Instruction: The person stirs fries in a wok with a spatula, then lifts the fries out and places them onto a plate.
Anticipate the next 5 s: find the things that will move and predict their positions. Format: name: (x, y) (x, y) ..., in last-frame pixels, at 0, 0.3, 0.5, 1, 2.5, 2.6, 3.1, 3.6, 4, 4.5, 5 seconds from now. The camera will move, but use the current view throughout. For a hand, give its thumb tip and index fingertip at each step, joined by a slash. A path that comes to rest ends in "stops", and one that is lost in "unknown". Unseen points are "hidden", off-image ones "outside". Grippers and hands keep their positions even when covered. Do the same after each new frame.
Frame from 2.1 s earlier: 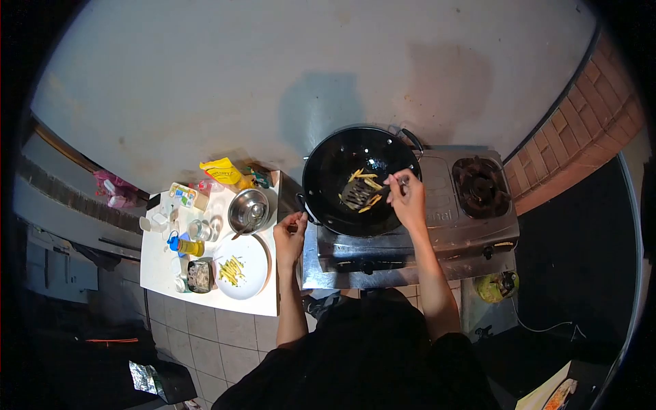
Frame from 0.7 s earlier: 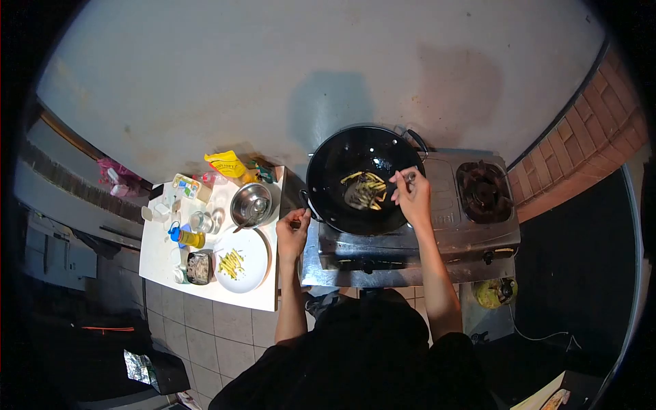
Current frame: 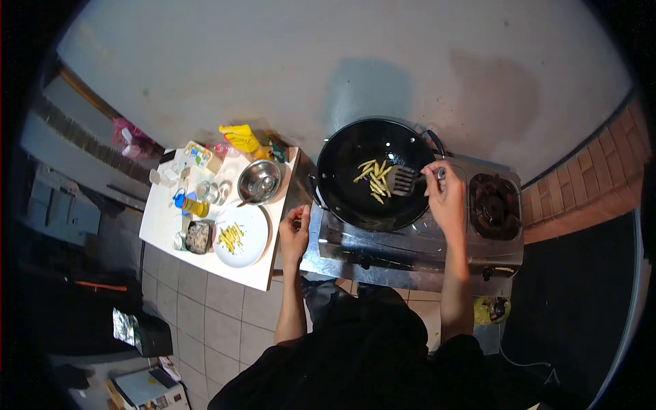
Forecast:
metal slotted spatula: (416, 178) (406, 174) (410, 177) (391, 175) (411, 168) (405, 165) (419, 162) (384, 161) (370, 163) (369, 163) (375, 166)
bunch of fries: (375, 178) (376, 186) (368, 189) (356, 192) (373, 182) (373, 182) (373, 182) (356, 178) (335, 179) (329, 175) (333, 173)
left hand: (308, 206)/(308, 207) (332, 241)/(330, 239) (343, 249)/(341, 246) (325, 259)/(324, 256) (313, 216)/(312, 216) (304, 206)/(303, 206) (307, 197)/(304, 193) (308, 190)/(307, 188) (309, 192)/(310, 190) stops
right hand: (427, 168)/(429, 170) (410, 163)/(414, 163) (420, 171)/(423, 169) (402, 155)/(405, 158) (423, 170)/(423, 165) (419, 172)/(418, 167) (429, 144)/(431, 143) (396, 141)/(395, 143) (389, 139)/(388, 145) (400, 138)/(396, 142) (408, 143)/(403, 147)

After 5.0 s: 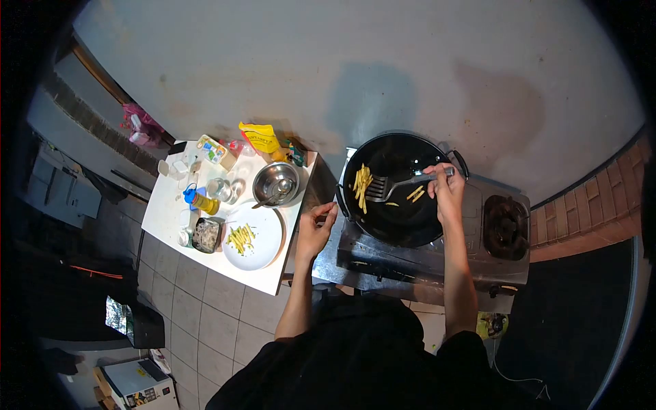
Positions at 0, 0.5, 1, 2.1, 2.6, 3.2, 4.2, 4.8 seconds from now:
metal slotted spatula: (405, 182) (460, 197) (448, 198) (403, 180) (402, 178) (442, 191) (402, 180) (432, 187)
bunch of fries: (362, 186) (422, 194) (419, 201) (364, 175) (363, 171) (400, 189) (360, 181) (386, 184)
left hand: (337, 207)/(335, 203) (338, 207)/(337, 203) (330, 202)/(335, 205) (326, 208)/(327, 206) (328, 210)/(330, 208) (332, 214)/(334, 211) (323, 213)/(325, 211) (329, 214)/(331, 210)
right hand: (439, 163)/(434, 167) (491, 180)/(487, 182) (466, 179)/(466, 181) (433, 162)/(429, 165) (435, 164)/(430, 165) (474, 174)/(469, 177) (433, 160)/(429, 163) (469, 173)/(464, 173)

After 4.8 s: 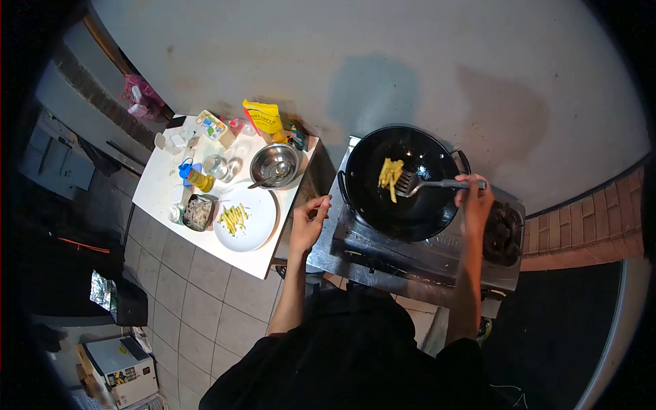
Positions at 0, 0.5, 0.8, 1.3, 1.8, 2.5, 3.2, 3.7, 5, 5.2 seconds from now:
metal slotted spatula: (436, 183) (447, 200) (421, 188) (409, 173) (406, 173) (445, 192) (412, 177) (408, 170) stops
bunch of fries: (390, 175) (422, 199) (389, 183) (369, 163) (367, 163) (410, 183) (380, 167) (370, 165) (362, 160) (361, 160)
right hand: (474, 174)/(469, 173) (472, 182)/(469, 185) (448, 174)/(444, 177) (442, 164)/(439, 164) (442, 162)/(437, 163) (479, 179)/(476, 181) (444, 166)/(440, 167) (442, 160)/(436, 162) stops

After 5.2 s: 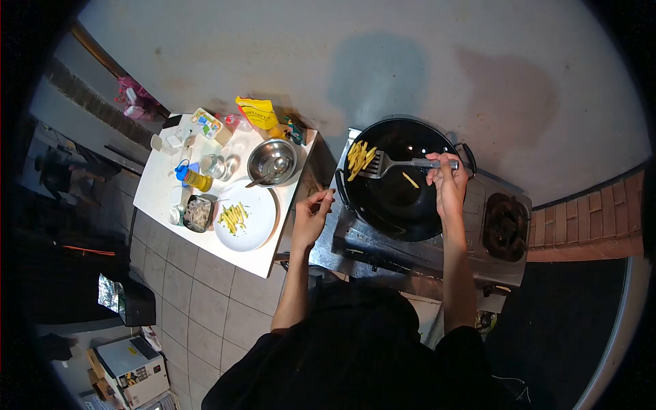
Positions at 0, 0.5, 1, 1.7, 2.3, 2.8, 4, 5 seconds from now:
metal slotted spatula: (405, 164) (422, 174) (467, 184) (441, 175) (423, 177) (433, 180) (414, 170) (409, 166)
bunch of fries: (360, 158) (377, 168) (427, 179) (408, 178) (382, 181) (394, 184) (371, 172) (364, 173)
left hand: (333, 193)/(335, 190) (335, 193)/(337, 190) (337, 193)/(338, 191) (322, 188)/(322, 190) (323, 192)/(323, 189) (325, 193)/(326, 191) (329, 193)/(331, 189) (332, 194)/(334, 192)
right hand: (446, 153)/(440, 154) (463, 165)/(458, 165) (502, 172)/(497, 173) (467, 158)/(463, 162) (455, 159)/(450, 162) (465, 164)/(460, 166) (446, 156)/(442, 157) (445, 148)/(439, 150)

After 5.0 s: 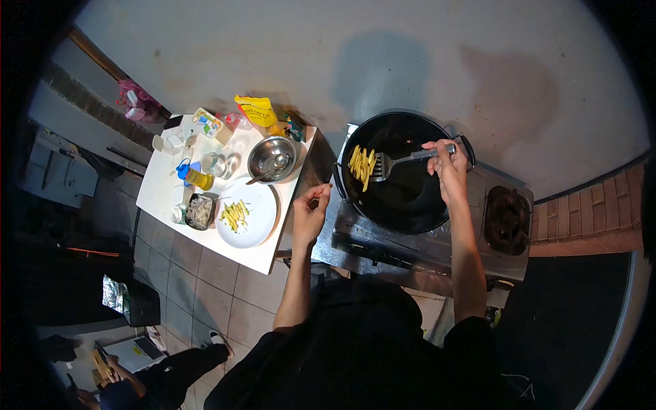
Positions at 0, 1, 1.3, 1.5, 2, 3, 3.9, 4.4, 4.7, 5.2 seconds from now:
metal slotted spatula: (406, 159) (412, 169) (415, 172) (435, 175) (437, 175) (406, 162) (414, 172) (443, 182) (457, 186) (447, 207)
bunch of fries: (362, 166) (365, 174) (372, 178) (389, 177) (398, 180) (361, 170) (367, 173) (394, 174) (410, 171) (403, 181)
right hand: (442, 139)/(436, 142) (447, 150)/(443, 152) (448, 152)/(444, 156) (472, 158)/(467, 160) (467, 158)/(462, 161) (440, 140)/(436, 144) (452, 154)/(448, 156) (483, 172)/(480, 172) (499, 182)/(496, 182) (485, 211)/(484, 210)

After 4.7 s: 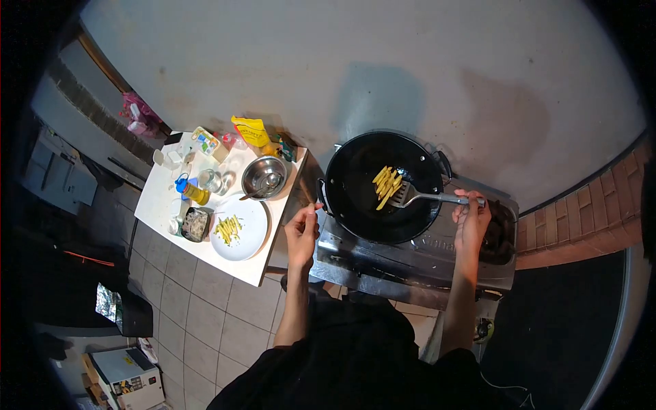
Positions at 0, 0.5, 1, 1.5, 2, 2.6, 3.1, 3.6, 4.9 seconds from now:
metal slotted spatula: (433, 197) (423, 216) (403, 229) (408, 229) (407, 230) (404, 234) (417, 233) (414, 226) (412, 197)
bunch of fries: (387, 184) (381, 194) (375, 196) (382, 190) (383, 189) (385, 205) (394, 218) (393, 215) (387, 193)
left hand: (313, 205)/(323, 204) (313, 200)/(322, 201) (307, 194)/(315, 194) (315, 189)/(322, 189) (319, 190)/(325, 190) (321, 192)/(327, 189) (315, 190)/(320, 190) stops
right hand: (472, 190)/(470, 191) (460, 218)/(459, 217) (435, 245)/(435, 242) (438, 251)/(438, 248) (439, 255)/(436, 252) (436, 257)/(434, 255) (454, 238)/(450, 237) (447, 227)/(442, 228) (446, 196)/(441, 194)

